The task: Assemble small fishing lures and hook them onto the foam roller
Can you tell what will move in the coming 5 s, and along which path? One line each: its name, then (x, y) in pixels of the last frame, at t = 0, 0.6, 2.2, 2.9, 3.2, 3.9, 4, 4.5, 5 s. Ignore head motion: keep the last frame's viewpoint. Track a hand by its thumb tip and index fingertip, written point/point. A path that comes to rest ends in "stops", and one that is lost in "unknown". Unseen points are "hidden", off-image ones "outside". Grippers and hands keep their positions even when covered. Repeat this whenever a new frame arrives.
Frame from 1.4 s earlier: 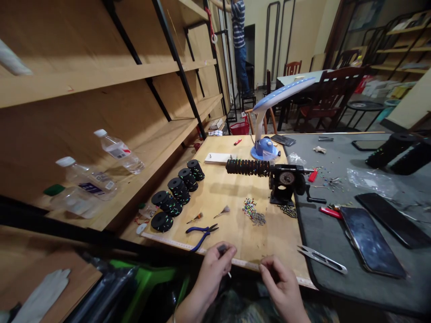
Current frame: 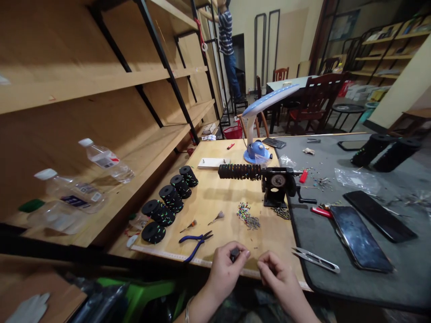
gray bundle of hooks with white stem: (234, 255) (222, 251) (199, 236) (228, 273) (230, 273) (228, 273) (228, 273) (229, 274) (232, 278)
orange-banded bundle of hooks: (191, 224) (191, 224) (207, 231) (240, 267) (240, 267) (233, 266) (234, 266) (234, 266) (238, 270)
left hand: (248, 251)/(248, 259) (235, 246)/(233, 255) (210, 234)/(207, 237) (246, 271)/(237, 280) (246, 269)/(241, 277) (244, 268)/(241, 274) (244, 268)/(241, 274) (245, 268)/(241, 275) (247, 273)/(246, 280)
right hand: (257, 260)/(260, 271) (276, 249)/(278, 254) (252, 253)/(252, 262) (246, 265)/(246, 273) (247, 264)/(248, 273) (247, 273)/(252, 288) (245, 274)/(251, 289) (245, 272)/(250, 288) (247, 270)/(248, 279)

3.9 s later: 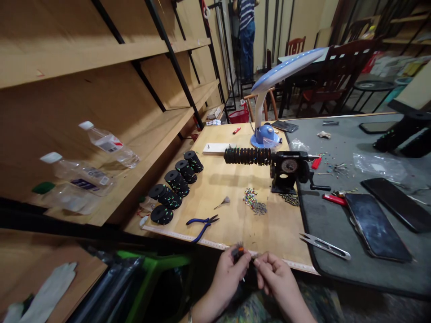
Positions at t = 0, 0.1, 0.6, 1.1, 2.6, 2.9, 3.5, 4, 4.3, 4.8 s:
gray bundle of hooks with white stem: (235, 255) (235, 255) (236, 255) (238, 260) (241, 258) (238, 256) (241, 254) (240, 250) (236, 244) (205, 219)
orange-banded bundle of hooks: (240, 249) (241, 249) (241, 249) (245, 253) (247, 253) (245, 250) (246, 247) (246, 243) (243, 240) (221, 211)
left hand: (252, 251)/(247, 256) (251, 251)/(248, 256) (252, 252)/(248, 257) (254, 256)/(253, 262) (256, 255)/(258, 261) (253, 252)/(255, 257) (253, 257)/(254, 257) (256, 256)/(255, 249) (247, 246)/(245, 249) (219, 214)/(218, 216)
right hand: (254, 256)/(259, 269) (252, 257)/(258, 270) (252, 255)/(257, 269) (254, 253)/(254, 261) (259, 250)/(259, 258) (260, 249)/(259, 257) (260, 253)/(266, 262) (259, 253)/(259, 257) (259, 254)/(261, 262) (263, 249)/(266, 256)

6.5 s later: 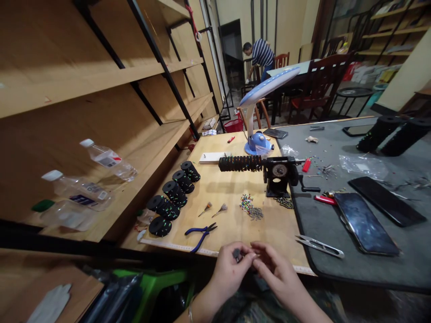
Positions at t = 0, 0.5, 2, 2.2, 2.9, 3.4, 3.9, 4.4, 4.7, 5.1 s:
gray bundle of hooks with white stem: (237, 255) (241, 248) (244, 253) (244, 252) (250, 258) (251, 258) (248, 257) stops
left hand: (255, 253)/(254, 260) (253, 252)/(246, 254) (258, 255)/(252, 255) (256, 254)/(250, 258) (263, 260)/(255, 267) (264, 260)/(256, 265) (260, 257)/(254, 263) (256, 253)/(252, 261) stops
right hand: (256, 259)/(251, 247) (260, 251)/(262, 260) (262, 253)/(267, 265) (263, 251)/(266, 262) (256, 256)/(257, 265) (258, 254)/(259, 264) (259, 254)/(260, 265) (257, 260)/(262, 274) (254, 262)/(259, 275) (254, 261)/(259, 274)

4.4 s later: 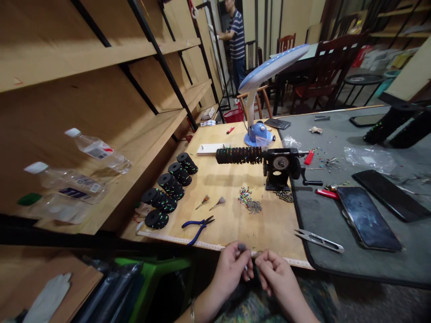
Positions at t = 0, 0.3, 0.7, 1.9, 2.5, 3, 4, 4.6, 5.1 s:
gray bundle of hooks with white stem: (242, 249) (241, 248) (242, 249) (245, 254) (243, 255) (242, 253) (240, 237) (228, 236) (237, 246)
left hand: (254, 248)/(249, 255) (253, 249)/(248, 256) (253, 250)/(248, 256) (254, 256)/(251, 261) (256, 260)/(252, 260) (254, 254)/(251, 258) (246, 239)/(242, 247) (236, 237)/(232, 245) (245, 248)/(241, 253)
right hand: (254, 255)/(259, 267) (251, 256)/(256, 268) (251, 255)/(256, 268) (254, 251)/(255, 259) (260, 247)/(261, 256) (260, 247)/(262, 257) (257, 262)/(261, 269) (256, 252)/(256, 260) (256, 252)/(257, 258)

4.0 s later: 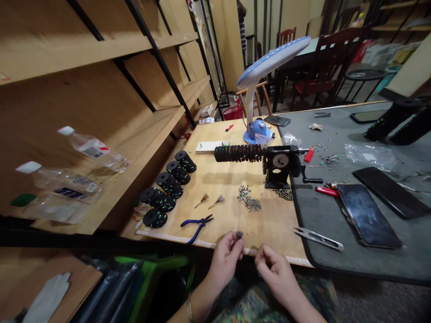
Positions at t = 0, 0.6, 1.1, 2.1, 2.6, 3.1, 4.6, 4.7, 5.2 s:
gray bundle of hooks with white stem: (239, 236) (228, 235) (236, 245) (242, 251) (243, 250) (239, 248) stops
left hand: (246, 238)/(241, 246) (235, 236)/(231, 244) (244, 247)/(240, 251) (252, 253)/(246, 261) (253, 252)/(248, 258) (250, 248)/(244, 254) stops
right hand: (257, 260)/(260, 267) (255, 250)/(256, 258) (256, 250)/(256, 256) (247, 248)/(249, 255) (249, 246)/(254, 255) (253, 248)/(258, 258) (254, 257)/(257, 269) stops

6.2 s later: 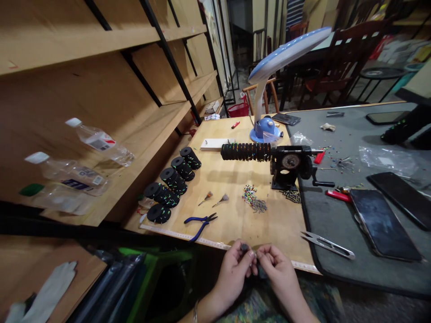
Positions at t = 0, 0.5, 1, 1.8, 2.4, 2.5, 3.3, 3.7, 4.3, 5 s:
gray bundle of hooks with white stem: (244, 249) (249, 252) (247, 250) (250, 252) (249, 252) (250, 252) (240, 240) (236, 235) (219, 225) (233, 230)
left hand: (256, 249)/(251, 256) (260, 254)/(256, 260) (258, 250)/(256, 259) (262, 256)/(256, 261) (256, 257)/(254, 260) (256, 258)/(255, 261) (250, 243)/(251, 241) (245, 233)/(246, 232) (229, 224)/(231, 222) (252, 230)/(246, 238)
right hand: (257, 249)/(257, 257) (257, 252)/(260, 257) (257, 252)/(260, 258) (260, 253)/(262, 258) (263, 251)/(265, 256) (262, 251)/(265, 256) (256, 256)/(255, 261) (260, 256)/(266, 265) (266, 243)/(272, 252) (263, 244)/(258, 249)

